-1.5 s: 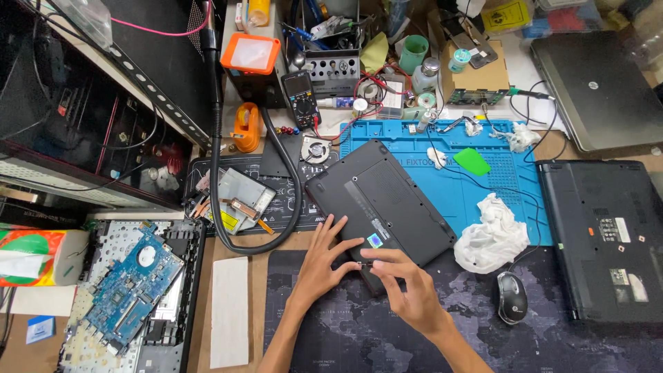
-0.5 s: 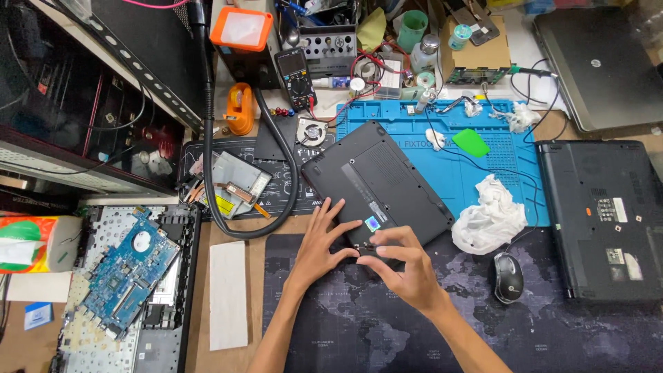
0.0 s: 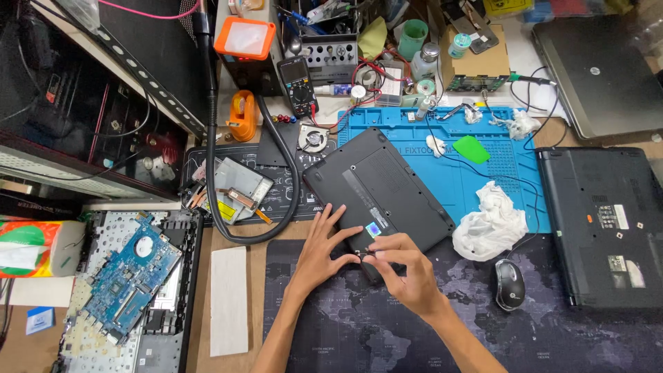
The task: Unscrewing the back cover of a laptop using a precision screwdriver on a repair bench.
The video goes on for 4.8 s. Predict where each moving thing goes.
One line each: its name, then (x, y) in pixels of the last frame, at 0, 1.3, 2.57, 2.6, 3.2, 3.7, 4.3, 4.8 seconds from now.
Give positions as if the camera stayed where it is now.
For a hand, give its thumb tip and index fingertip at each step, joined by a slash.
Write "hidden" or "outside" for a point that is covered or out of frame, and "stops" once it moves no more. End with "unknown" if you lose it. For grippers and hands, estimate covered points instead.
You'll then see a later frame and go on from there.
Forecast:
black precision screwdriver: (368, 252) (370, 252) (371, 246) (370, 246) (404, 199) stops
left hand: (360, 256)/(362, 228) (359, 254)/(362, 227) (360, 256)/(361, 228) (360, 255)/(361, 228) (344, 209)/(345, 194) (354, 115)/(356, 114) (357, 109)/(359, 108) (355, 115)/(354, 115)
right hand: (369, 264)/(380, 256) (362, 264)/(382, 256) (361, 257)/(376, 247) (360, 258)/(376, 247) (412, 175)/(422, 158) (409, 171)/(413, 155) stops

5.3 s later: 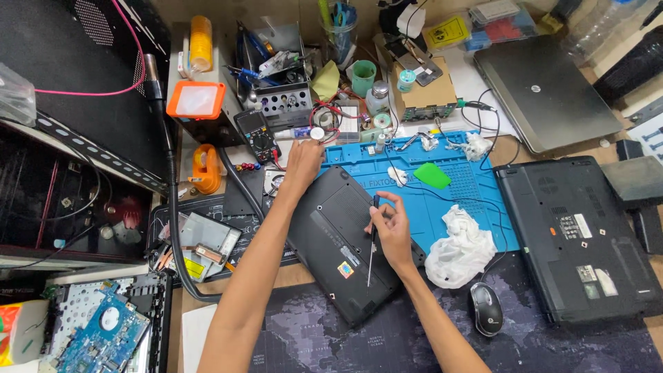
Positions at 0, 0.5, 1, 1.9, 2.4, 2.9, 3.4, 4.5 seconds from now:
black precision screwdriver: (373, 236) (369, 222) (375, 211) (375, 215) (375, 216) (376, 217) (376, 215) (408, 195)
left hand: (321, 159)/(319, 159) (325, 199)/(324, 198) (331, 243)/(332, 238) (325, 247)/(334, 240) (324, 246)/(334, 241) (324, 248)/(335, 243) (327, 251)/(337, 243) (373, 234)/(370, 208)
right hand: (373, 209)/(377, 194) (378, 206)/(386, 191) (395, 204)/(398, 195) (396, 207)/(397, 199) (396, 207)/(397, 199) (397, 206)/(397, 199) (385, 208)/(400, 191) (412, 193)/(425, 181)

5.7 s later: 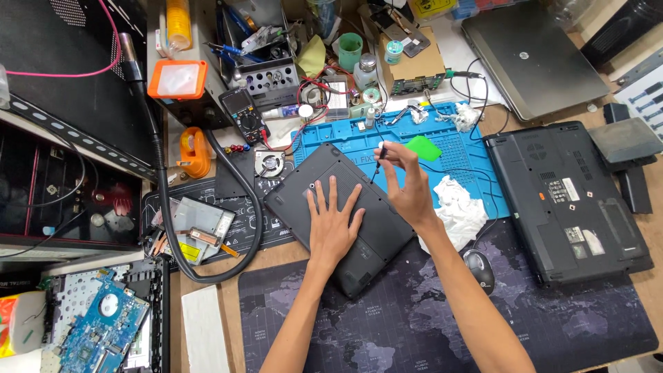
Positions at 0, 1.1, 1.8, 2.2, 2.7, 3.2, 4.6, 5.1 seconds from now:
black precision screwdriver: (379, 162) (393, 182) (395, 187) (392, 185) (390, 184) (390, 177) (365, 175) (365, 175)
left hand: (364, 209)/(359, 184) (364, 210)/(360, 185) (363, 211)/(359, 185) (364, 211)/(358, 185) (362, 212)/(356, 187) (362, 212)/(355, 188) (309, 146)/(311, 138) (307, 132)/(308, 129)
right hand: (383, 162)/(387, 142) (393, 183)/(405, 167) (392, 183)/(407, 176) (392, 179)/(404, 170) (395, 177)/(400, 170) (386, 185)/(409, 158) (366, 181)/(370, 175) (364, 181)/(370, 175)

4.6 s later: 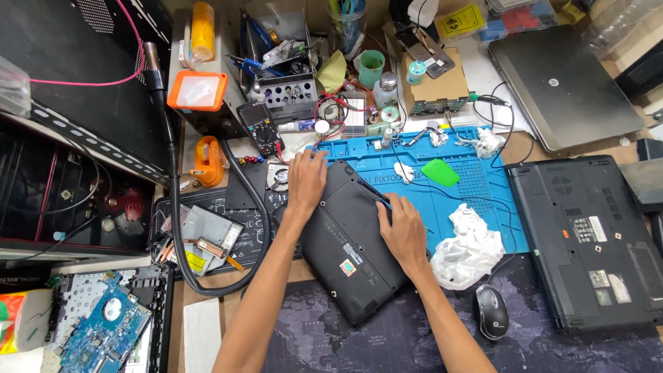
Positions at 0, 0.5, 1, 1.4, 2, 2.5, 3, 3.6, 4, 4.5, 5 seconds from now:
black precision screwdriver: (379, 197) (380, 197) (380, 197) (375, 198) (400, 214) (388, 200) (391, 200) (389, 201) (389, 201) (393, 202) (437, 211)
left hand: (324, 162)/(327, 155) (323, 147)/(324, 144) (326, 149)/(325, 150) (327, 148)/(326, 148) (329, 211)/(329, 210) (334, 212)/(334, 214) (335, 215)/(334, 217) (335, 214)/(336, 217) (335, 212)/(334, 218) (328, 215)/(332, 200) (334, 215)/(338, 200)
right hand: (379, 204)/(384, 197) (378, 204)/(384, 197) (377, 204)/(384, 197) (373, 203)/(378, 196) (399, 207)/(391, 208) (404, 195)/(410, 188) (409, 195)/(414, 189) (408, 197)/(413, 190) (405, 196)/(412, 191) (411, 197)/(415, 190) (456, 211)/(465, 201)

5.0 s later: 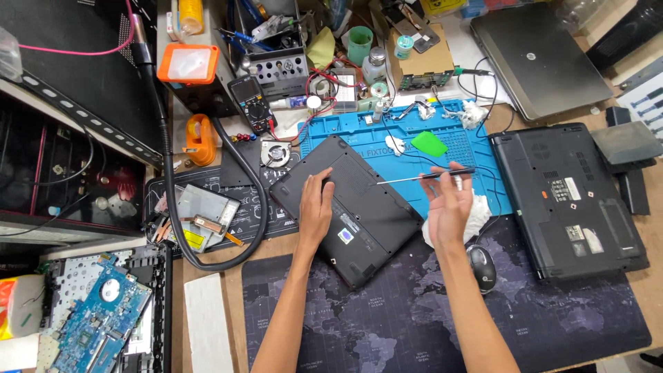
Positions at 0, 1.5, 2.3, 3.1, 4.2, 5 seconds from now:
black precision screwdriver: (428, 176) (352, 128) (352, 129) (349, 125) (356, 128) (348, 132)
left hand: (330, 184)/(333, 171) (343, 191)/(333, 171) (343, 191)/(333, 173) (339, 190)/(330, 171) (329, 185)/(326, 189) (329, 187)/(328, 189)
right hand: (446, 174)/(454, 166) (350, 128)/(358, 110) (348, 123)/(359, 111) (350, 123)/(353, 102) (359, 126)/(368, 105) (348, 129)/(350, 112)

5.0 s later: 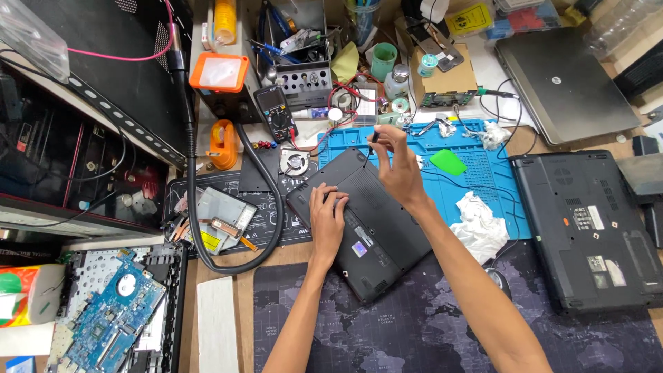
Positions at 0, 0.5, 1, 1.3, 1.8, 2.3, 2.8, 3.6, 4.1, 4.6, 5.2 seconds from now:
black precision screwdriver: (372, 146) (377, 143) (387, 142) (389, 160) (383, 167) (380, 179) (384, 147) (373, 144) (373, 143) (371, 142) (368, 161)
left hand: (347, 198)/(346, 200) (348, 199)/(347, 199) (348, 199)/(348, 199) (349, 199)/(349, 197) (349, 199)/(349, 197) (358, 203)/(340, 181) (357, 203)/(339, 181) (356, 203)/(340, 182) (356, 202)/(343, 183) (356, 202)/(343, 185) (351, 198)/(348, 189)
right hand: (372, 143)/(376, 126) (380, 138)/(389, 119) (383, 146)/(405, 124) (390, 161)/(413, 141) (385, 168)/(402, 148) (384, 178)/(405, 161) (390, 142)/(398, 127) (370, 134)/(386, 120) (369, 133)/(383, 124) (372, 130)/(377, 120) (379, 166)/(368, 155)

